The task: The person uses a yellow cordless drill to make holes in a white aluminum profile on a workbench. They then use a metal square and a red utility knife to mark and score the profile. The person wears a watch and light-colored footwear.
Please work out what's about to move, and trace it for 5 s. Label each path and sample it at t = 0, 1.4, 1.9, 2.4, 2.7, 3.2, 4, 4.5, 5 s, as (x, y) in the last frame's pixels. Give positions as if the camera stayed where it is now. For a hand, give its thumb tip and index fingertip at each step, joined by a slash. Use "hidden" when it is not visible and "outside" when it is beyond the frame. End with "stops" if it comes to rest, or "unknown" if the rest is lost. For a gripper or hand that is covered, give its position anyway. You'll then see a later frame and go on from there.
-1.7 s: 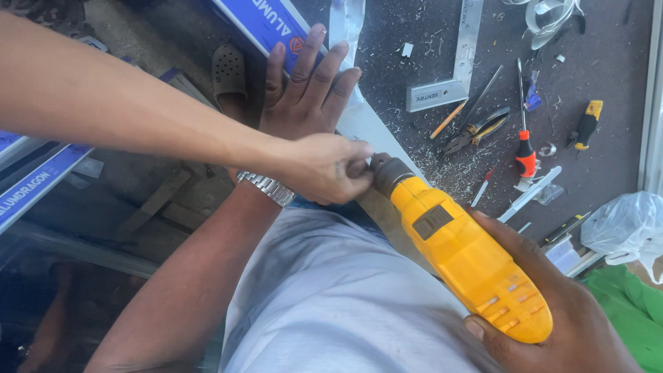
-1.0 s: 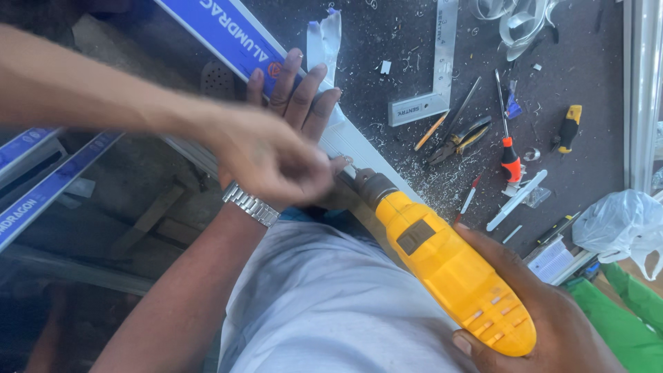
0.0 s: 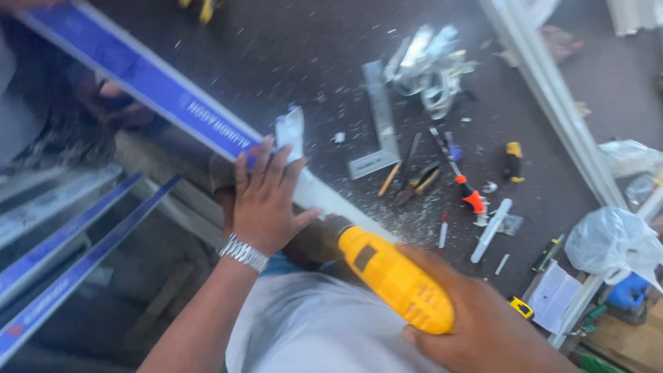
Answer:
yellow power drill: (388, 273) (407, 280) (414, 283) (415, 282) (425, 273) (437, 265) (432, 276) stops
right hand: (410, 332)/(398, 246) (431, 335)/(423, 253) (433, 339)/(427, 251) (440, 335)/(429, 247) (458, 335)/(440, 245) (474, 325)/(445, 236) (455, 335)/(445, 245) stops

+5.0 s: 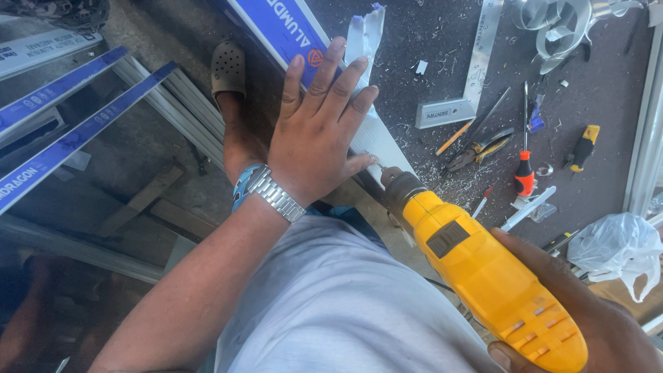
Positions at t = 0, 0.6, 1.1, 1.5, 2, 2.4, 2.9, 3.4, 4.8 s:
yellow power drill: (484, 266) (485, 263) (491, 257) (490, 249) (486, 251) (487, 250) (483, 254) (478, 256) (465, 258)
right hand: (496, 341)/(509, 239) (503, 338)/(512, 235) (498, 323)/(506, 224) (508, 320)/(511, 215) (507, 322)/(510, 211) (520, 328)/(516, 210) (508, 330)/(499, 206) (494, 328)/(491, 208) (476, 333)/(478, 209)

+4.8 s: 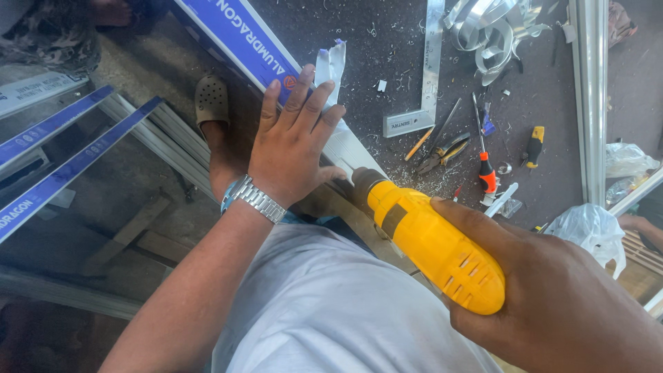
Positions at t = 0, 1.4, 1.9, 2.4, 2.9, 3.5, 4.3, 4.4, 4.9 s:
yellow power drill: (431, 240) (446, 268) (436, 266) (437, 265) (439, 266) (439, 263) (447, 260) stops
left hand: (339, 177)/(339, 111) (353, 190)/(341, 108) (354, 187)/(341, 112) (349, 173)/(342, 113) (347, 172)/(341, 114) (347, 171)/(341, 115) (353, 167)/(342, 113) stops
right hand: (445, 302)/(438, 198) (459, 326)/(471, 243) (446, 326)/(457, 234) (445, 324)/(458, 237) (446, 322)/(463, 236) (444, 320)/(462, 233) (461, 326)/(471, 232) (465, 325)/(471, 231) (466, 319)/(473, 228)

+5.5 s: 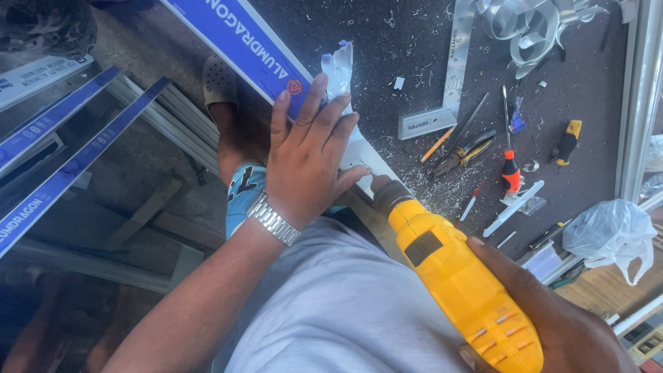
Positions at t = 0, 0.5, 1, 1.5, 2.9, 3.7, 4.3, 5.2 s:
yellow power drill: (458, 275) (460, 273) (464, 270) (471, 262) (469, 256) (465, 254) (462, 258) (452, 262)
right hand: (470, 331)/(483, 233) (474, 334)/(487, 235) (483, 337)/(490, 236) (479, 327)/(485, 229) (487, 325)/(485, 222) (491, 329)/(486, 225) (490, 330)/(483, 224) (470, 330)/(480, 228)

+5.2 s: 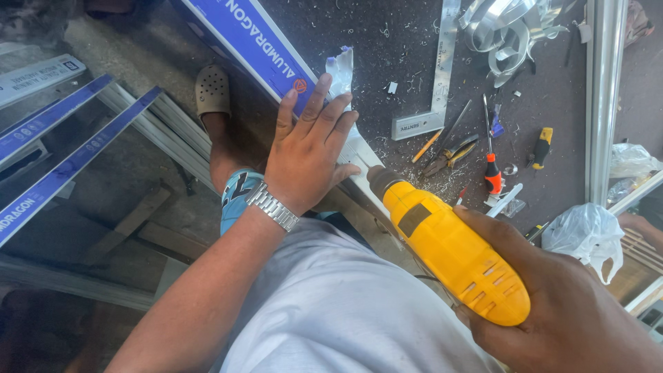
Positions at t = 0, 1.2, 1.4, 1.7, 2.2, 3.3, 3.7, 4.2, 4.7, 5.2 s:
yellow power drill: (449, 245) (555, 277) (555, 255) (545, 230) (527, 234) hidden hidden hidden hidden hidden
metal try square: (440, 90) (440, 90) (440, 90) (449, 79) (438, 80) (377, 116) (357, 127) (352, 123) (353, 117) (360, 120)
red and white pen-shaped knife: (458, 206) (458, 206) (458, 206) (458, 206) (458, 206) (339, 198) (325, 170) (330, 179) stops
left hand: (353, 173)/(353, 114) (340, 91)/(344, 85) (379, 98)/(353, 97) (417, 147)/(426, 110) (403, 143)/(422, 108) (355, 137)/(367, 108) (355, 140)/(365, 110) (352, 147)/(355, 109) (355, 115)/(352, 102) (365, 132)/(373, 108)
right hand: (467, 309)/(471, 216) (505, 299)/(562, 282) (503, 266)/(558, 262) (497, 235)/(547, 237) (464, 225)/(489, 215) (326, 182)/(332, 184) (320, 159)/(320, 153) (326, 166)/(322, 162) stops

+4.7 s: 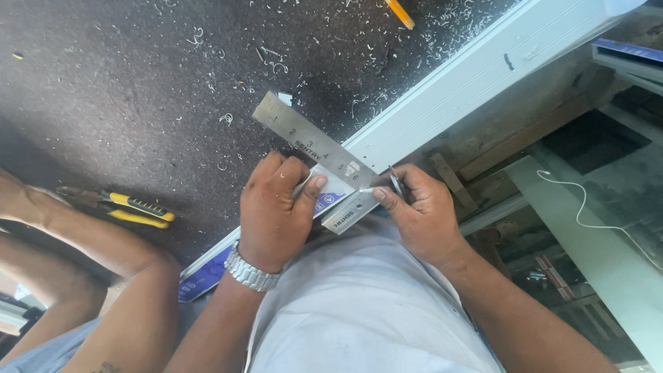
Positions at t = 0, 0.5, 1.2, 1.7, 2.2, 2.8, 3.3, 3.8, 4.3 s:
left hand: (320, 178)/(306, 184) (335, 184)/(312, 157) (364, 171)/(321, 164) (362, 172)/(318, 169) (366, 170)/(321, 166) (365, 171)/(322, 165) (365, 170)/(320, 169) (362, 171)/(321, 162) (364, 172)/(325, 163)

